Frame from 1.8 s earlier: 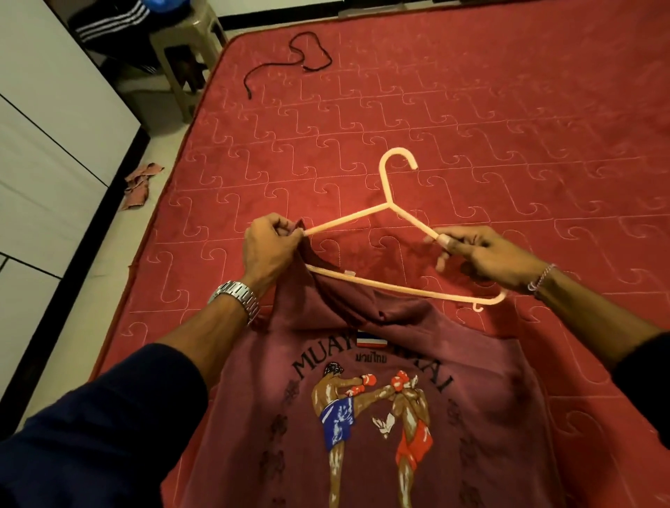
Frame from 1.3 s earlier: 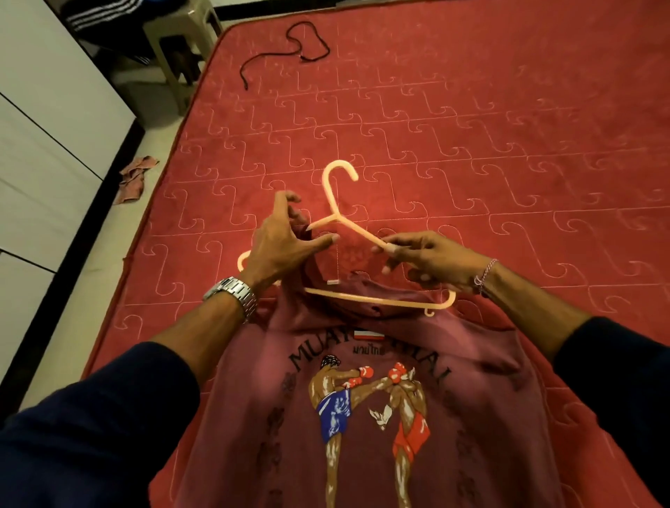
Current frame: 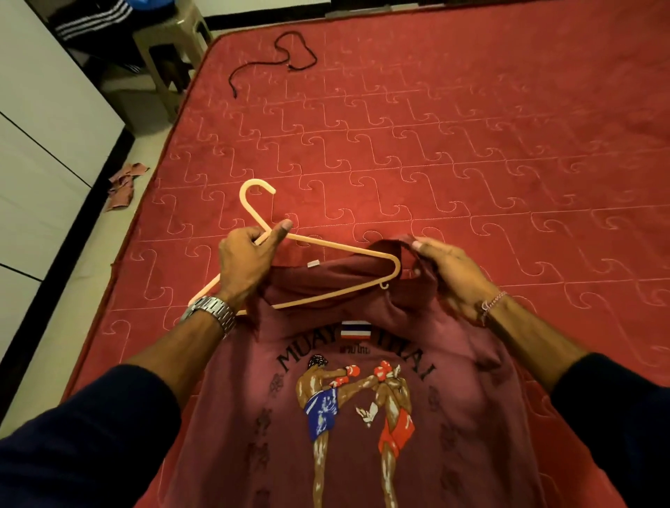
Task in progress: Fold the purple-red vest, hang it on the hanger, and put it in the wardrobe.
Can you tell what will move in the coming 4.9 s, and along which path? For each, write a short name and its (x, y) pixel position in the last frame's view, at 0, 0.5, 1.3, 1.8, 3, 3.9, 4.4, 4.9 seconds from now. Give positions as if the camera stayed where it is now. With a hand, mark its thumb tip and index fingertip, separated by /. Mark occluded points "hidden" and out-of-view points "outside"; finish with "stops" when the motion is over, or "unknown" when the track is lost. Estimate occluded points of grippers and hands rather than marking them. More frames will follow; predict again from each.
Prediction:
peach plastic hanger: (274, 235) (272, 225) (284, 221) (330, 233) hidden hidden hidden hidden
purple-red Muay Thai vest: (354, 398) (355, 402) (351, 407) (357, 405) outside hidden hidden hidden
left hand: (288, 221)/(263, 257) (284, 209)/(257, 246) (300, 205)/(266, 242) (346, 220)/(317, 254) unknown
right hand: (413, 249)/(402, 246) (407, 258)/(392, 268) (408, 254)/(403, 259) (389, 251)/(379, 251) unknown

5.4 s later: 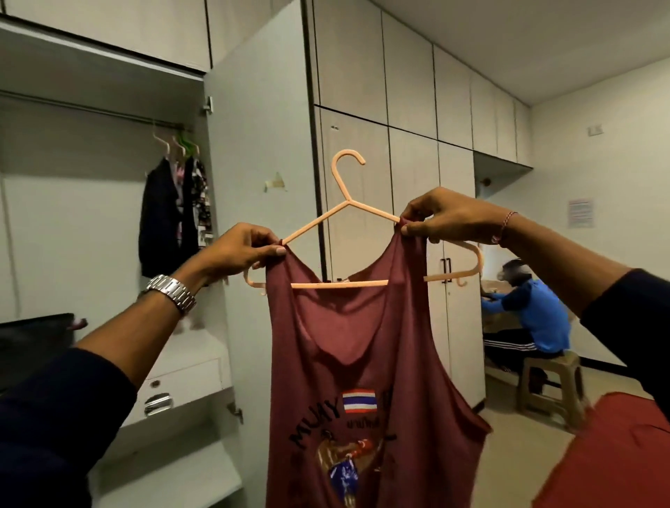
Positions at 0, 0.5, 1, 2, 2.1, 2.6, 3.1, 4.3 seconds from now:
peach plastic hanger: (349, 203) (229, 201) (208, 213) (166, 133) (158, 124) (135, 134) (135, 154) (142, 138)
purple-red Muay Thai vest: (364, 398) (259, 390) (220, 379) (183, 276) (172, 267) (150, 255) (156, 245) (159, 226)
left hand: (284, 252)/(284, 256) (171, 249)/(172, 250) (151, 258)/(150, 255) (110, 193)/(99, 187) (111, 187)/(99, 180) (115, 179)/(108, 165) (127, 176)/(119, 162) (129, 167)/(122, 153)
right hand: (405, 226)/(402, 231) (294, 228)/(296, 234) (257, 241)/(265, 245) (202, 152)/(207, 151) (190, 143)/(194, 138) (162, 145)/(160, 139) (150, 155)/(152, 151) (154, 141)/(157, 135)

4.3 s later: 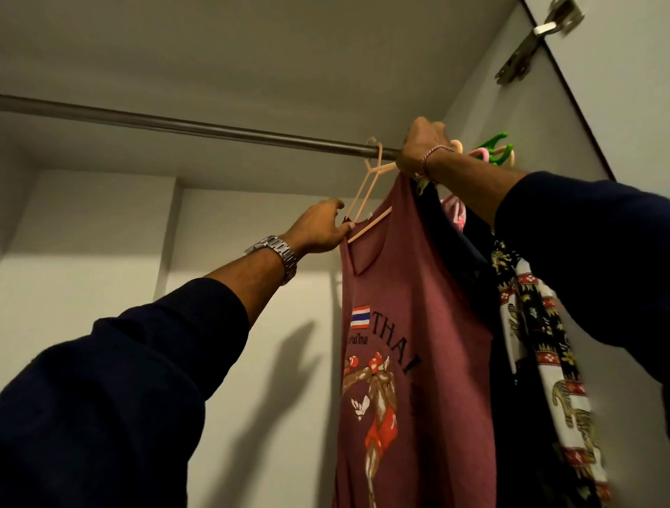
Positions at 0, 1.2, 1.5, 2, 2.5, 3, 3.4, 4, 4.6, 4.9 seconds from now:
purple-red Muay Thai vest: (408, 361) (412, 384) (415, 371) (408, 369) (414, 385) (409, 422) stops
left hand: (354, 223)/(340, 202) (335, 239)/(324, 214) (336, 239)/(327, 216) (334, 244)/(325, 223) (346, 258)/(336, 235) (354, 355)/(329, 300) outside/(377, 445) unknown
right hand: (408, 159)/(412, 149) (410, 147)/(417, 144) (391, 154)/(399, 150) (386, 165)/(389, 157) (409, 157)/(407, 153) (397, 286)/(406, 245) outside/(465, 467) unknown

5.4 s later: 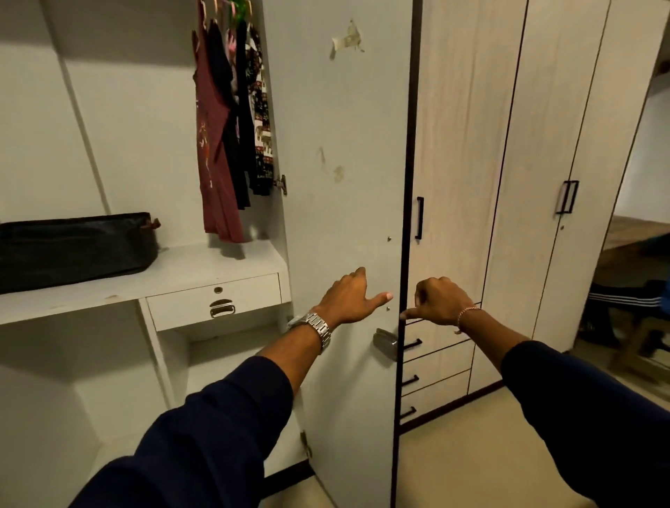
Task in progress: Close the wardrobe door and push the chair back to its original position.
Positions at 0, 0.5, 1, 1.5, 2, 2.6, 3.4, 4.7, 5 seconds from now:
wardrobe door with paper notice: (343, 209) (349, 220) (315, 235) (218, 249) (183, 250) (183, 242) (184, 227) (111, 285) (111, 285)
left hand: (390, 294)/(362, 271) (414, 280)/(381, 273) (337, 308)/(327, 295) (183, 317)/(186, 317) (137, 301)/(141, 305) (121, 288)/(123, 286) (124, 270)/(123, 270) (44, 327)/(30, 306) outside
right hand: (399, 319)/(420, 308) (398, 325)/(399, 297) (327, 351)/(334, 316) (196, 316)/(200, 303) (149, 308)/(157, 304) (124, 302)/(132, 296) (123, 282)/(128, 276) (63, 329)/(69, 309) outside

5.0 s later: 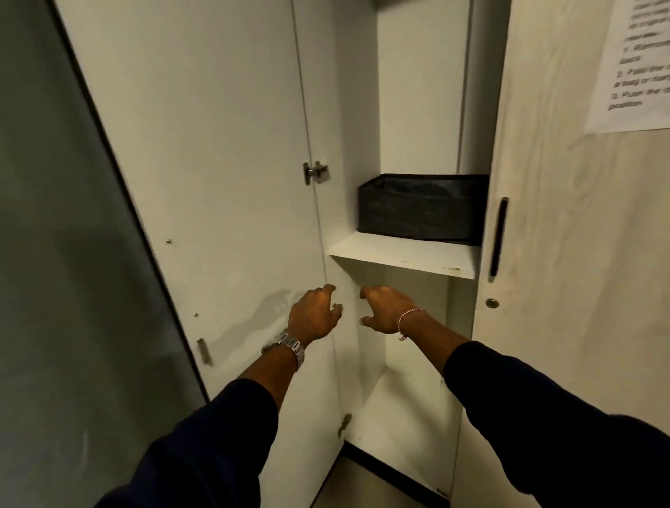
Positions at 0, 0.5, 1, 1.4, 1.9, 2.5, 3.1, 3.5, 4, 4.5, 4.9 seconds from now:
wardrobe door with paper notice: (581, 241) (581, 241) (581, 241) (581, 241) (581, 241) (581, 241) (660, 203) (639, 182) (612, 183) (602, 183) (602, 181)
plain wardrobe door: (225, 215) (225, 215) (234, 235) (249, 236) (303, 214) (359, 199) (381, 195) (381, 186) stops
left hand: (342, 304)/(332, 285) (212, 313)/(205, 330) (188, 318)/(172, 313) (182, 304)/(196, 310) (303, 303)/(289, 314) (403, 280)/(409, 280) (446, 263)/(447, 261) (462, 252)/(463, 252) (465, 248)/(465, 248) (465, 247)/(465, 248) (469, 243)/(469, 243)
right hand: (360, 320)/(365, 295) (260, 346)/(265, 319) (249, 345)/(258, 323) (258, 352)/(273, 335) (306, 339)/(330, 344) (418, 313)/(447, 325) (491, 265)/(506, 248) (494, 237)/(491, 239) stops

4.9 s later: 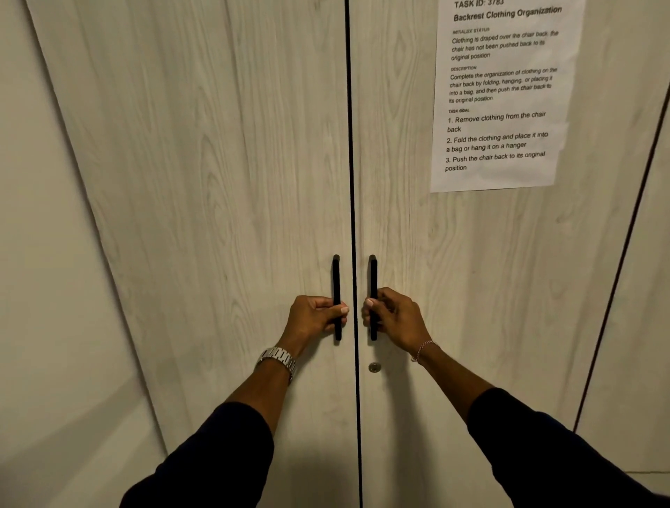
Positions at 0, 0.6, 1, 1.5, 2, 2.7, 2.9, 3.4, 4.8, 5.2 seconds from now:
wardrobe door with paper notice: (490, 253) (471, 256) (475, 280) (475, 280) (475, 280) hidden hidden hidden hidden hidden
plain wardrobe door: (230, 253) (227, 252) (237, 272) (237, 272) (237, 272) hidden hidden hidden hidden hidden
left hand: (346, 310)/(345, 308) (346, 306)/(344, 304) (330, 329)/(334, 316) (276, 415)/(259, 376) outside unknown
right hand: (369, 300)/(369, 306) (368, 298)/(367, 306) (361, 327)/(380, 324) (285, 420)/(279, 384) outside unknown

